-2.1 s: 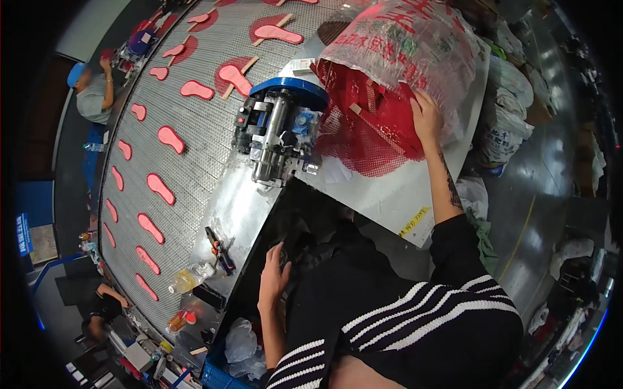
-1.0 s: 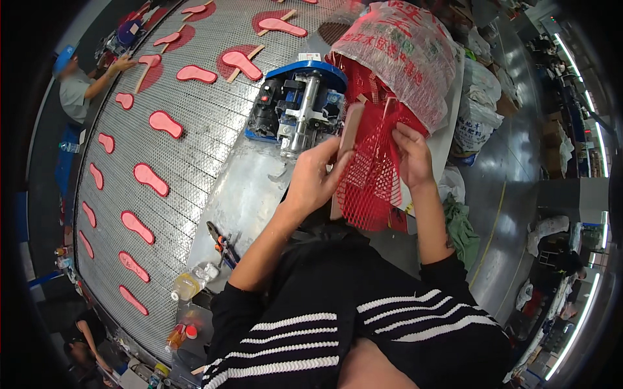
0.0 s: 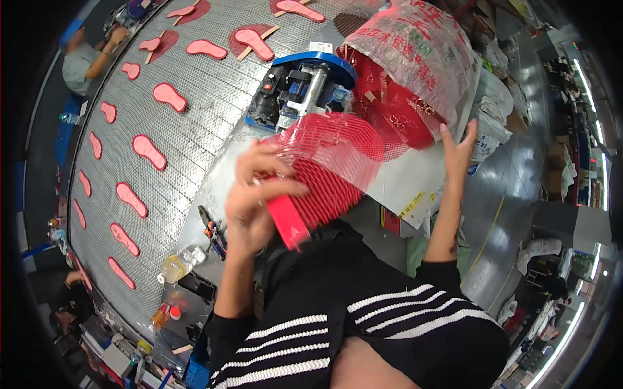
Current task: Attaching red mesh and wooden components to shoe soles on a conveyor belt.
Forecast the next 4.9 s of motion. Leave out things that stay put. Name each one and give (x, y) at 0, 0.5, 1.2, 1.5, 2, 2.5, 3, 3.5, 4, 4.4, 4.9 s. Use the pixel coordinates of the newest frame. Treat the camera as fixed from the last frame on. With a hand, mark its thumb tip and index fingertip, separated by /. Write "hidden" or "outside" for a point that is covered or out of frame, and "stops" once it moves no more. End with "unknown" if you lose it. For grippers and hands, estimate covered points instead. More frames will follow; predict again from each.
red mesh shoe upper with buckle: (326, 170) (341, 188) (320, 194) (305, 184) (280, 178) (301, 179) (275, 180) (258, 207) (294, 204) (318, 194) (332, 192)
left hand: (294, 199)/(301, 192) (299, 199)/(294, 177) (307, 172)/(312, 183) (285, 164)/(293, 173) (256, 186)/(262, 185) (301, 210)/(311, 202) (273, 203)/(273, 190) (258, 236)/(259, 219) (291, 246)/(292, 226) (304, 249)/(320, 236) (324, 253)/(339, 246)
right hand: (450, 126)/(470, 120) (376, 196)/(369, 179) (351, 207)/(347, 199) (336, 189)/(331, 185) (324, 175)/(321, 178) (349, 183)/(346, 186) (294, 167)/(302, 182) (336, 167)/(272, 170) (392, 180)/(313, 174) (435, 180)/(361, 161) (449, 187)/(380, 163)

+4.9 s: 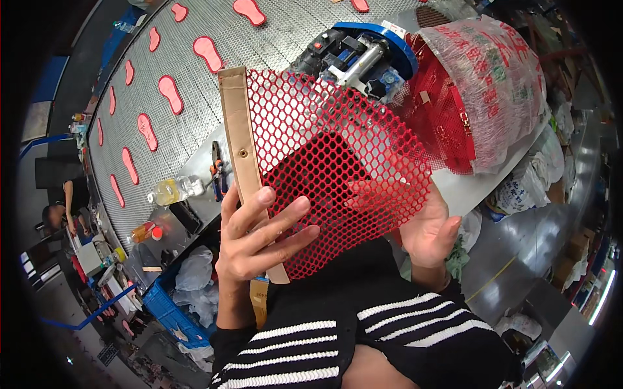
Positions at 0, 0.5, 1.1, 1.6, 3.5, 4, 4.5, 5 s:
red mesh shoe upper with buckle: (321, 170) (287, 159) (225, 130) (209, 70) outside stops
pink shoe sole: (359, 4) (359, 4) (359, 4) (359, 4) outside outside (322, 1) (322, 1)
left hand: (297, 234)/(312, 234) (238, 227)/(244, 221) (156, 167)/(153, 147) (198, 89)/(193, 66) (209, 129)/(211, 121) (205, 139)/(205, 130) (203, 147)/(202, 134) (226, 188)/(228, 173)
right hand: (463, 225)/(397, 162) (414, 230)/(330, 148) (201, 109)/(194, 106) (204, 71)/(205, 74) outside outside outside (433, 142)/(443, 136)

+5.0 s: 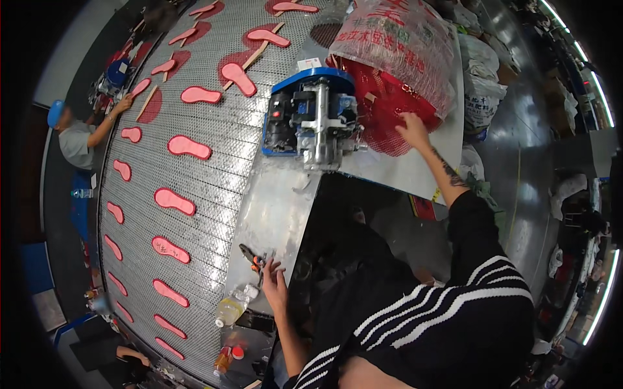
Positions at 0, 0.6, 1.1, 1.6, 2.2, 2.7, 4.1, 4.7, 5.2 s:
red mesh shoe upper with buckle: (397, 119) (399, 110) (365, 220) (356, 210) (352, 205) (328, 193) (315, 202) (299, 227) (260, 225)
left hand: (278, 273)/(271, 260) (346, 248)/(341, 233) (340, 193)/(359, 190) (334, 188)/(343, 191) (326, 180)/(335, 181) (289, 186)/(299, 182) (315, 227)/(317, 217) (295, 277)/(296, 265) (249, 278)/(248, 269)
right hand: (397, 124)/(400, 114) (414, 95)/(412, 93) (396, 245)/(384, 244) (378, 204)/(370, 200) (374, 193)/(367, 192) (349, 176)/(345, 177) (323, 182)/(320, 187) (325, 231)/(312, 230) (271, 263)/(254, 261)

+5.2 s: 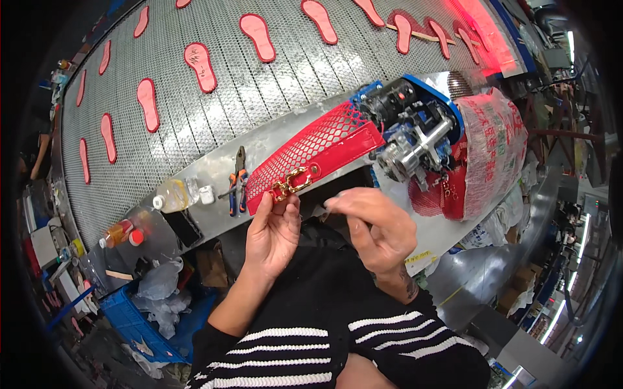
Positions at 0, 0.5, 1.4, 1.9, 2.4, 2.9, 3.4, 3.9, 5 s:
red mesh shoe upper with buckle: (311, 156) (273, 132) (368, 32) stops
red mesh shoe upper with buckle: hidden hidden hidden hidden hidden (433, 187) (449, 194) (481, 217) (379, 216)
pink shoe sole: (368, 10) (368, 10) (370, 5) (387, 15) (388, 44) stops
left hand: (262, 194)/(277, 187) (244, 130)/(260, 121) (243, 94)/(246, 93) (233, 107)/(233, 104) (206, 144)/(209, 134) (217, 197)/(221, 185) (317, 227)/(320, 219) (354, 223)/(357, 218) (381, 189)/(382, 196)
right hand: (344, 214)/(341, 200) (269, 140)/(253, 112) (380, 17)/(391, 10) (382, 30)/(400, 19) (453, 69)/(468, 49) (413, 195)/(427, 190) (455, 201)/(452, 207) (503, 211)/(498, 211) (398, 224)/(395, 219)

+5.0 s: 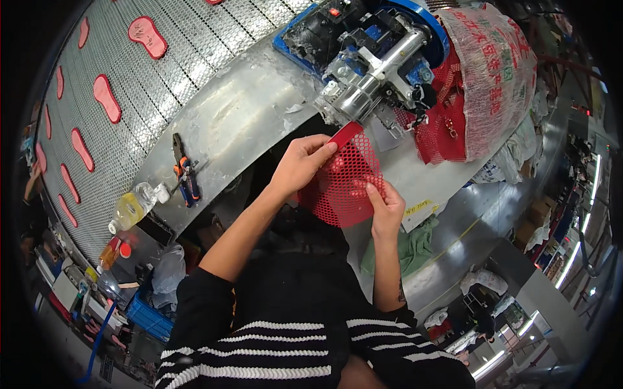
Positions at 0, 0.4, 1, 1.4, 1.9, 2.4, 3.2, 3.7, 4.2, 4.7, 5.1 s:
red mesh shoe upper with buckle: (346, 177) (340, 171) (313, 136) (313, 148) (310, 139) (264, 136) outside outside stops
left hand: (334, 145)/(341, 153) (329, 135)/(337, 139) (270, 122)/(280, 120) (286, 175)/(296, 167) (281, 170)/(288, 157) (242, 159)/(252, 148) outside (170, 72)/(177, 69) (161, 111)/(166, 107) (157, 129)/(160, 123) (151, 156)/(155, 147)
right hand: (371, 185)/(367, 178) (372, 175)/(368, 168) (350, 146)/(345, 141) (369, 149)/(360, 148) (350, 145)/(342, 147) (287, 112)/(286, 118) outside outside outside outside outside

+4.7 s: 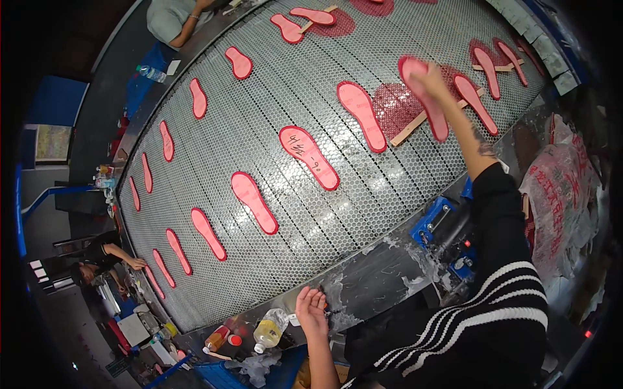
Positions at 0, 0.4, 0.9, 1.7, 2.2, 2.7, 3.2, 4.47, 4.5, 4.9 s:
red mesh shoe upper with buckle: hidden hidden hidden hidden hidden (506, 274) (509, 283) (437, 351) (437, 350) (439, 345)
pink shoe sole: (475, 104) (473, 91) (485, 98) (485, 98) (485, 98) (485, 98) (485, 98) hidden hidden hidden
pink shoe sole: (424, 97) (447, 126) (447, 126) (439, 100) (426, 115) (426, 115) (426, 115) hidden hidden hidden
left hand: (308, 294)/(308, 285) (302, 313)/(303, 303) (313, 314)/(320, 316) (308, 331)/(317, 327) (309, 323)/(313, 325) (317, 336)/(325, 340) (388, 346)/(393, 345) (437, 343)/(435, 343) (437, 340)/(435, 341) (442, 328)/(440, 328)
right hand: (415, 73)/(431, 60) (474, 109)/(485, 82) (513, 181)/(520, 150) (442, 127)/(457, 110) (527, 176)/(541, 151) (492, 285)/(506, 274) (524, 286)/(523, 289) (442, 354)/(444, 341) (442, 353)/(443, 343) (450, 345)/(450, 340)

